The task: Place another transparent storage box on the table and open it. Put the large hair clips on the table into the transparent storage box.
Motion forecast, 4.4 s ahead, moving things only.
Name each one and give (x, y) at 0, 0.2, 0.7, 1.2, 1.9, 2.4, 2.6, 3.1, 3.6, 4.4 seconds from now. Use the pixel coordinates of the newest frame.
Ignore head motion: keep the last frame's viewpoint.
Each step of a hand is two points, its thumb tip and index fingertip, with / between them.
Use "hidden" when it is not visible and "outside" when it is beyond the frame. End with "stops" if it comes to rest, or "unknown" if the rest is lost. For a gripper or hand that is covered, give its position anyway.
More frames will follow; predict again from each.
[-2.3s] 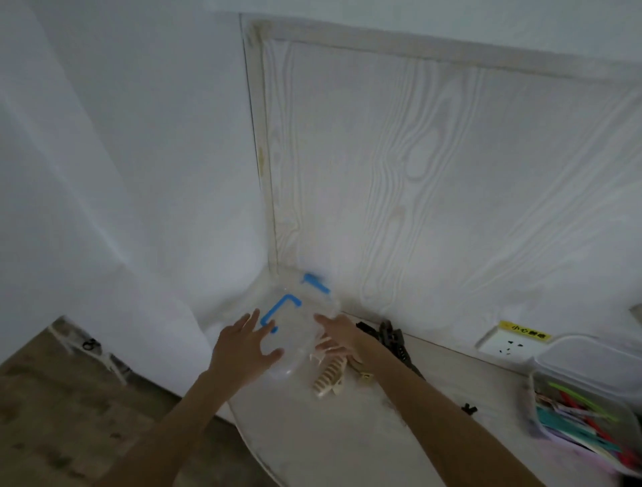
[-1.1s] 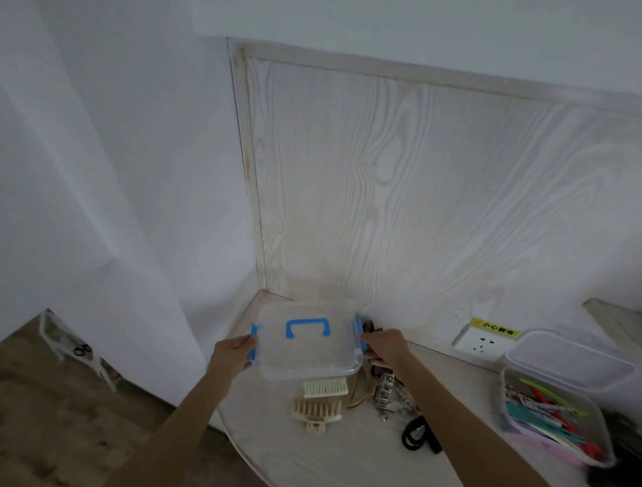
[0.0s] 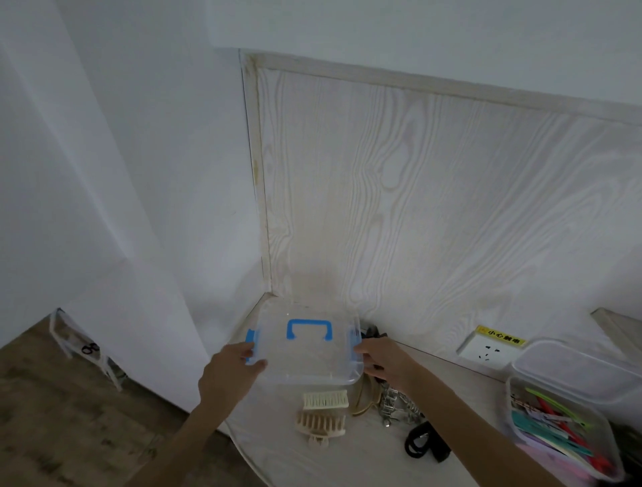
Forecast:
clear lid with blue handle: (307, 338) (304, 325) (303, 302) (291, 305) stops
cream rectangular hair clip: (325, 400) (325, 400) (325, 400) (325, 400) (344, 401) (283, 341) (279, 336) (278, 344) (278, 353) (278, 353)
beige claw hair clip: (321, 426) (321, 426) (321, 426) (321, 426) (321, 426) (321, 426) (321, 426) (321, 426) (336, 440) (290, 321)
silver metal claw clip: (388, 404) (388, 404) (388, 404) (388, 404) (427, 368) (332, 331) (299, 339) (294, 357) stops
tan open-frame hair clip: (365, 397) (365, 397) (365, 397) (365, 397) (365, 397) (365, 397) (365, 397) (365, 397) (365, 397) (320, 335)
left hand: (265, 356)/(252, 344) (256, 325)/(249, 326) (261, 287)/(255, 313) (314, 360)/(313, 359) (329, 434)/(331, 404) (286, 326)/(271, 321) (281, 325)/(266, 320) (280, 333)/(280, 334) outside/(332, 454) (283, 337)/(300, 312)
right hand: (352, 353)/(351, 351) (351, 323)/(350, 331) (343, 287)/(343, 307) (383, 374)/(385, 362) (435, 360)/(432, 345) (334, 312)/(331, 302) (300, 323)/(302, 319) (326, 331)/(314, 334) (378, 385)/(385, 398) (334, 319)/(346, 334)

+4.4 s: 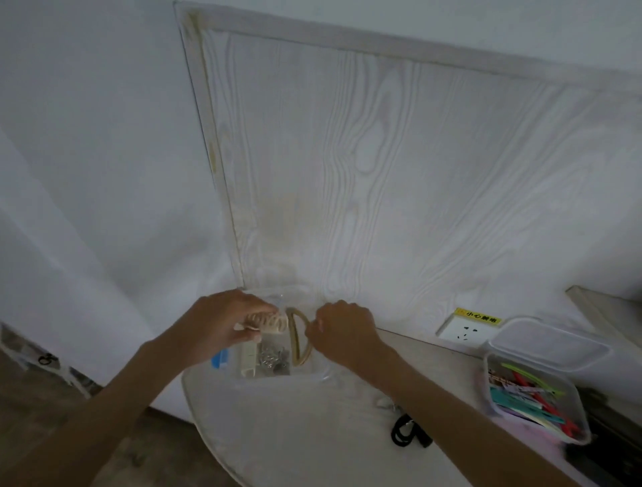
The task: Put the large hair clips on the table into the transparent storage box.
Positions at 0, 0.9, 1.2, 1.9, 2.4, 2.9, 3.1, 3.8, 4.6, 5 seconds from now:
beige claw hair clip: (265, 322) (277, 350) (281, 359) stops
tan open-frame hair clip: (298, 336) (310, 357) (310, 357) (310, 357) (310, 357) hidden hidden hidden hidden hidden
small silver hair clip: (387, 404) (387, 404) (404, 402) (351, 350) (244, 326) (257, 342) (257, 342) (257, 342) hidden hidden
black looped claw clip: (409, 431) (409, 431) (426, 433) (415, 358) (283, 323) (308, 347) stops
black claw hair clip: (345, 331) (345, 331) (345, 331) (345, 331) (345, 331) (345, 331) (343, 331) (338, 329) (247, 331) (247, 331)
gray-brown rectangular hair clip: (360, 336) (360, 336) (360, 336) (360, 336) (360, 336) (360, 336) (360, 339) (406, 355) (280, 341) (280, 341)
long dark brown hair clip: (374, 363) (374, 363) (374, 363) (374, 363) (374, 363) (374, 363) (367, 365) (436, 407) (436, 407) (424, 400)
left hand: (258, 341)/(275, 312) (312, 355)/(331, 338) (391, 394)/(410, 378) (357, 342)/(353, 356) (255, 326)/(250, 331) (332, 318)/(334, 310) (350, 340)/(351, 311) (332, 318)/(341, 310) (257, 356)/(238, 339) (247, 344)/(245, 339)
right hand: (313, 317)/(326, 331) (437, 389)/(429, 372) (431, 451)/(422, 398) (410, 374)/(410, 375) (283, 332)/(293, 349) (364, 347)/(374, 313) (361, 372)/(357, 329) (404, 349)/(408, 345) (352, 352)/(343, 343) (415, 416)/(411, 384)

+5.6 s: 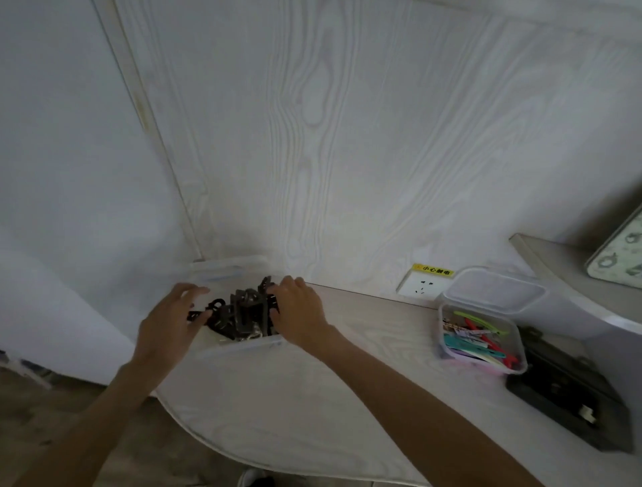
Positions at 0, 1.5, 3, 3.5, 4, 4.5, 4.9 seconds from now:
clear lid with blue handle: (226, 271) (225, 260) (236, 301) (235, 299) (208, 257) (240, 291) (242, 298)
black claw hair clip: (213, 316) (193, 288) stops
long dark brown hair clip: (268, 294) (252, 301) hidden hidden hidden hidden hidden
left hand: (208, 313)/(207, 293) (173, 265)/(187, 251) (208, 306)/(194, 278) (192, 306)/(165, 295) (174, 286)/(178, 302) (203, 290)/(180, 286) (208, 295)/(181, 284)
right hand: (274, 306)/(271, 286) (262, 236)/(251, 233) (255, 298)/(259, 268) (293, 284)/(290, 274) (242, 301)/(235, 280) (299, 276)/(290, 272) (284, 290)/(293, 281)

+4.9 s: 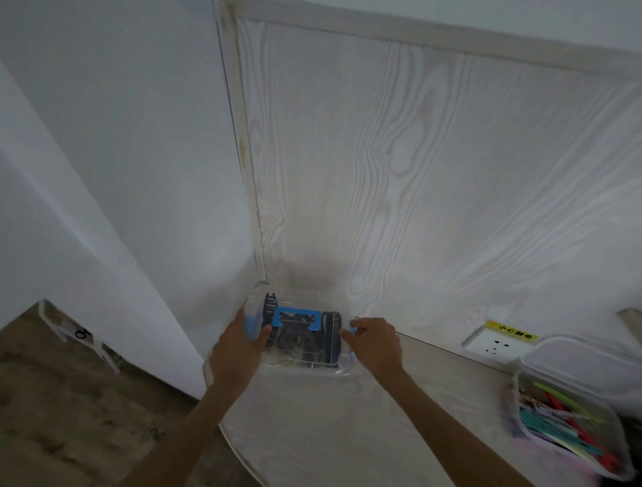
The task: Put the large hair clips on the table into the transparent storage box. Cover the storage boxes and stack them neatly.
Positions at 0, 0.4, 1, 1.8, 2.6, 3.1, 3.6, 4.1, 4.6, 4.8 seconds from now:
clear storage box with blue latches: (303, 342) (305, 342) (299, 345) (300, 342) (291, 333) (289, 310) (282, 306) (279, 301) stops
clear lid with blue handle: (301, 328) (304, 331) (300, 333) (302, 331) (291, 322) (290, 301) (284, 297) stops
black looped claw clip: (331, 337) (335, 336) (332, 337) (333, 338) (319, 317) (316, 313) (310, 310) (310, 315) hidden hidden
black claw hair clip: (270, 314) (273, 317) (270, 320) (270, 320) (256, 326) (263, 285) (262, 279) (264, 287) hidden hidden
gray-brown rectangular hair clip: (299, 339) (302, 341) (298, 343) (299, 342) (291, 335) (286, 308) (282, 305) hidden hidden hidden
left hand: (271, 323)/(248, 306) (272, 321)/(253, 314) (255, 318)/(245, 313) (254, 315)/(250, 334) (266, 342)/(237, 328) (240, 295)/(234, 276) (242, 293)/(241, 268) (288, 316)/(288, 312) (484, 403)/(482, 409) (532, 420)/(512, 409)
right hand: (342, 327)/(352, 318) (347, 336)/(354, 327) (345, 336)/(350, 339) (345, 333)/(352, 341) (337, 305)/(343, 305) (321, 312)/(338, 315) (318, 308)/(333, 309) (348, 318)/(344, 325) (604, 479)/(597, 461) outside/(630, 466)

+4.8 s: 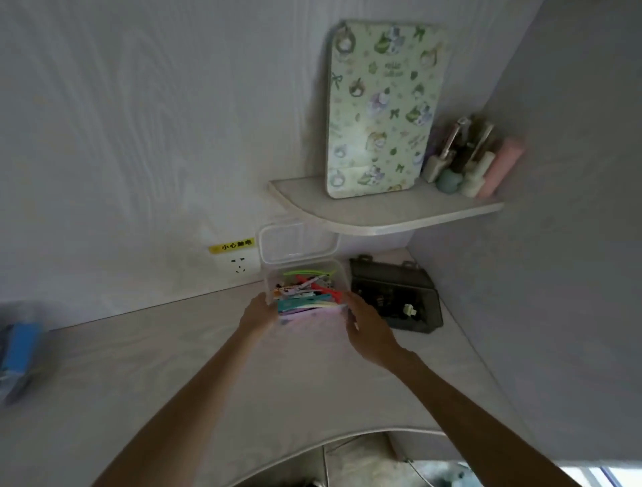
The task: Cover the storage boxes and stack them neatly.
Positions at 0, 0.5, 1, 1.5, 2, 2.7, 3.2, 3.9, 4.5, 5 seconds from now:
clear box of colorful clips: (308, 292) (295, 302) (300, 334) (264, 343) (268, 336) (268, 335) (269, 333) (261, 336) outside outside
left hand: (283, 304)/(275, 305) (248, 323)/(248, 324) (264, 326)/(260, 335) (234, 351)/(225, 368) (271, 365)/(254, 316) (265, 371)/(262, 322) (261, 372)/(264, 330) (217, 365)/(218, 373) outside outside
right hand: (348, 318)/(341, 293) (324, 333)/(316, 315) (339, 348)/(331, 349) (280, 299)/(283, 274) (302, 366)/(279, 309) (286, 359)/(288, 322) (293, 367)/(287, 324) (290, 343)/(293, 341) outside outside

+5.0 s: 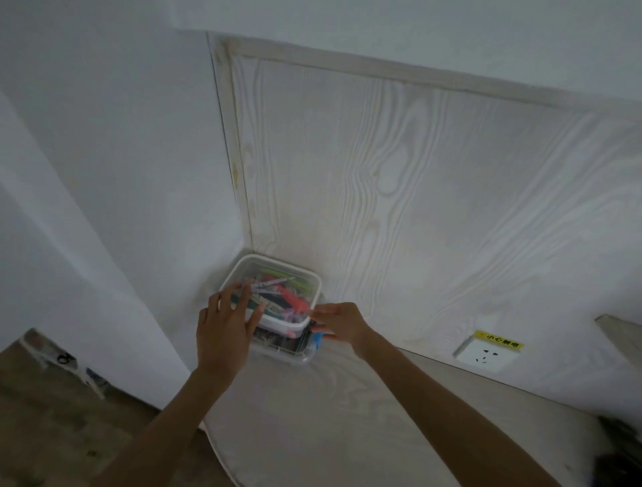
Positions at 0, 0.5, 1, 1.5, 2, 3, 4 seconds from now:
clear box of colorful clips: (272, 294) (252, 284) stops
dark translucent hinged box: (619, 457) (619, 457) (619, 457) (544, 477) (474, 450) (485, 456) (434, 378)
left hand: (262, 301)/(248, 299) (326, 324)/(321, 310) (600, 464)/(586, 438) (562, 429)/(525, 438) (471, 429)/(460, 407) outside/(494, 455) (412, 381)/(417, 393)
right hand: (311, 317)/(309, 317) (406, 381)/(394, 383) outside outside (591, 474)/(569, 466) outside/(552, 483) (527, 413)/(514, 412)

